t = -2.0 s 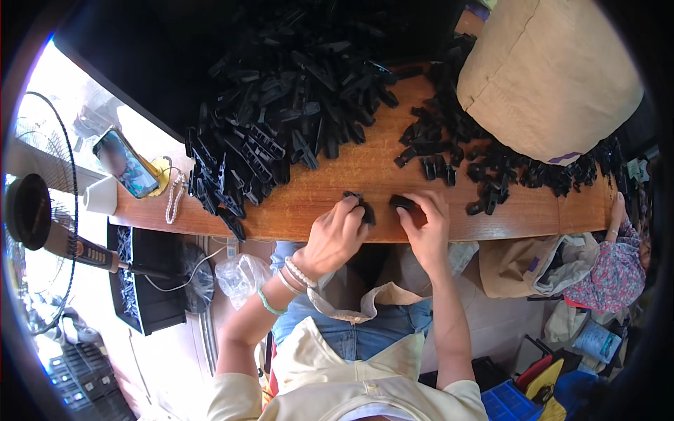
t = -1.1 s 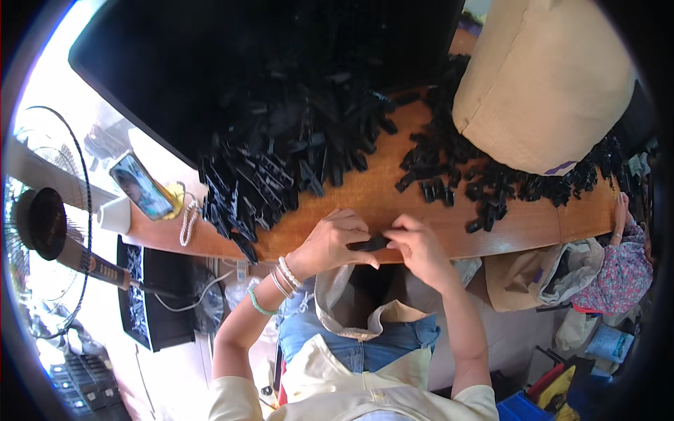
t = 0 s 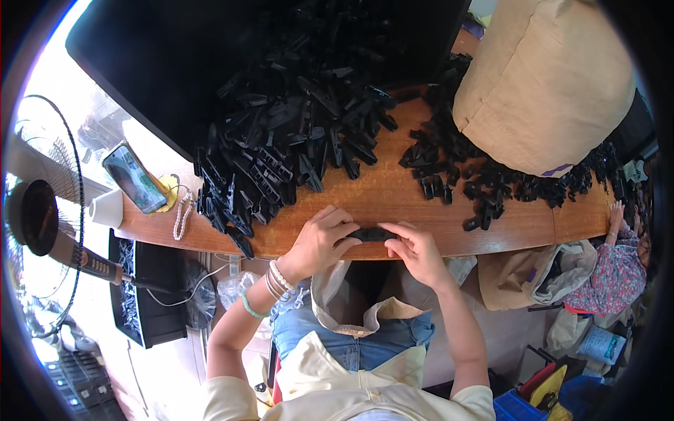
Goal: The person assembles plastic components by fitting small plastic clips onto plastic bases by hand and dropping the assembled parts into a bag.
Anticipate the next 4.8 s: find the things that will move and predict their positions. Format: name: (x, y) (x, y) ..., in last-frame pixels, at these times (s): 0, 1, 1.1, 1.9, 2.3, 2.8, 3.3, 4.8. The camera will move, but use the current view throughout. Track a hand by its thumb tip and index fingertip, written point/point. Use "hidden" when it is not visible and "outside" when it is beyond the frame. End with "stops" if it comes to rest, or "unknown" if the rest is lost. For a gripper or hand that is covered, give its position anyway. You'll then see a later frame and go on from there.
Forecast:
black plastic base: hidden (361, 215) (360, 218) (363, 231) (369, 270) hidden hidden hidden
small black plastic clip: hidden (419, 186) (416, 188) (381, 231) hidden hidden hidden hidden
small black plastic clip: hidden hidden hidden hidden hidden (408, 181) (394, 219) hidden
black plastic base: hidden hidden hidden hidden hidden (343, 160) (343, 160) (372, 195)
left hand: (355, 243)/(356, 227) (363, 232)/(367, 220) (366, 240)/(368, 229) (352, 239)/(353, 224) (351, 200)/(353, 188) (372, 246)/(371, 230) (350, 233)/(349, 221) (375, 231)/(376, 221)
right hand: (388, 239)/(380, 223) (419, 194)/(424, 188) (419, 196)/(423, 190) (379, 237)/(379, 220) (395, 259)/(387, 247) (409, 188)/(410, 171) (398, 220)/(390, 211) (395, 177)/(398, 171)

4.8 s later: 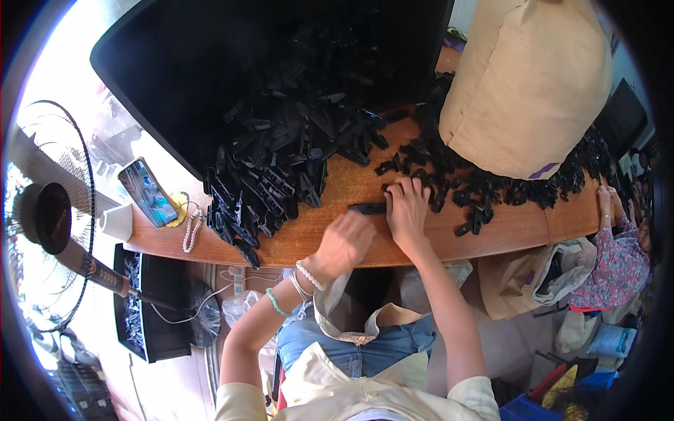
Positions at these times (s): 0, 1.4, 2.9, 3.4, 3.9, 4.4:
pile of black plastic bases: (290, 158) (284, 158) (273, 164) (284, 159) (295, 167) (295, 167)
pile of small black clips: (463, 182) (461, 183) (457, 182) (437, 174) (430, 173) (430, 173)
black plastic base: hidden hidden hidden hidden (323, 241) (366, 237)
small black plastic clip: hidden hidden hidden hidden (412, 236) (398, 239)
left hand: (371, 242)/(371, 233) (347, 168)/(354, 150) (241, 229)/(213, 194) (327, 212)/(300, 180) (313, 255)/(324, 236) (360, 252)/(365, 233)
right hand: (388, 192)/(390, 187) (399, 185)/(388, 169) (464, 236)/(467, 217) (403, 223)/(408, 197) (409, 240)/(413, 226) (396, 253)/(393, 233)

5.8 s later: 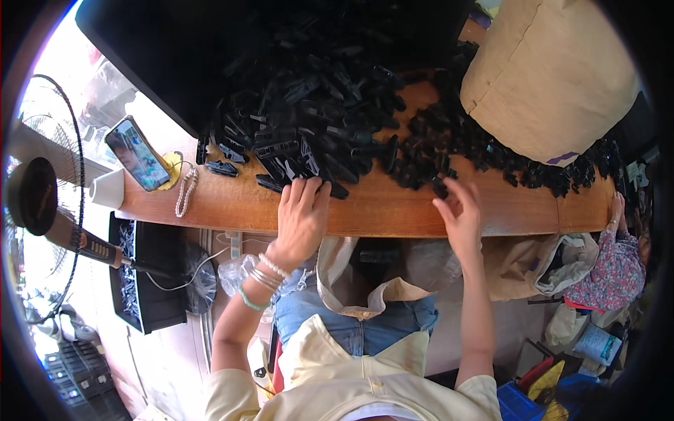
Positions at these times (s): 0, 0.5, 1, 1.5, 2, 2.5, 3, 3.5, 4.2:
black plastic base: (333, 189) (355, 210) (376, 228) (373, 228) hidden hidden hidden hidden hidden
small black plastic clip: (439, 189) (440, 197) (401, 226) (387, 228) hidden hidden hidden hidden hidden
black plastic base: hidden hidden hidden hidden (334, 201) (371, 221) (374, 223) (379, 241) hidden
small black plastic clip: hidden hidden hidden hidden (439, 191) (439, 194) (396, 223) hidden hidden
left hand: (327, 200)/(327, 183) (367, 234)/(363, 213) (363, 236)/(360, 220) (366, 237)/(365, 222) (322, 215)/(330, 196) (363, 230)/(363, 212) (361, 232)/(361, 214) (364, 239)/(368, 220) (383, 204)/(380, 199)
right hand: (424, 208)/(430, 191) (437, 202)/(443, 186) (398, 233)/(396, 218) (387, 234)/(389, 220) (441, 194)/(443, 182) (438, 196)/(434, 182) (392, 232)/(392, 214) (385, 248)/(384, 234) (414, 205)/(419, 191)

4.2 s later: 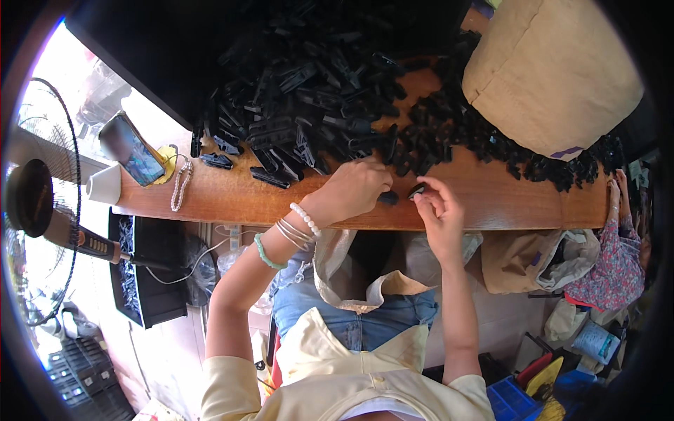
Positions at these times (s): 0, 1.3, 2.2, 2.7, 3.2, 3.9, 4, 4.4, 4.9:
black plastic base: hidden (356, 131) (382, 212) (385, 213) hidden hidden hidden hidden hidden
small black plastic clip: hidden (428, 168) (425, 177) (409, 214) hidden hidden hidden hidden hidden
small black plastic clip: hidden hidden hidden (399, 169) (399, 169) (413, 192) (415, 192) (405, 203) hidden
left hand: (382, 194)/(379, 189) (367, 142)/(361, 137) (369, 219)/(371, 203) (366, 220)/(369, 203) (374, 202)/(374, 183) (359, 209)/(360, 194) (359, 209)/(360, 194) (361, 212)/(365, 198) (360, 165)/(366, 147)
right hand: (414, 196)/(419, 181) (425, 176)/(425, 158) (420, 188)/(427, 170) (408, 220)/(407, 205) (398, 222)/(395, 206) (419, 196)/(423, 180) (420, 197)/(423, 183) (398, 213)/(397, 197) (400, 167)/(399, 155)

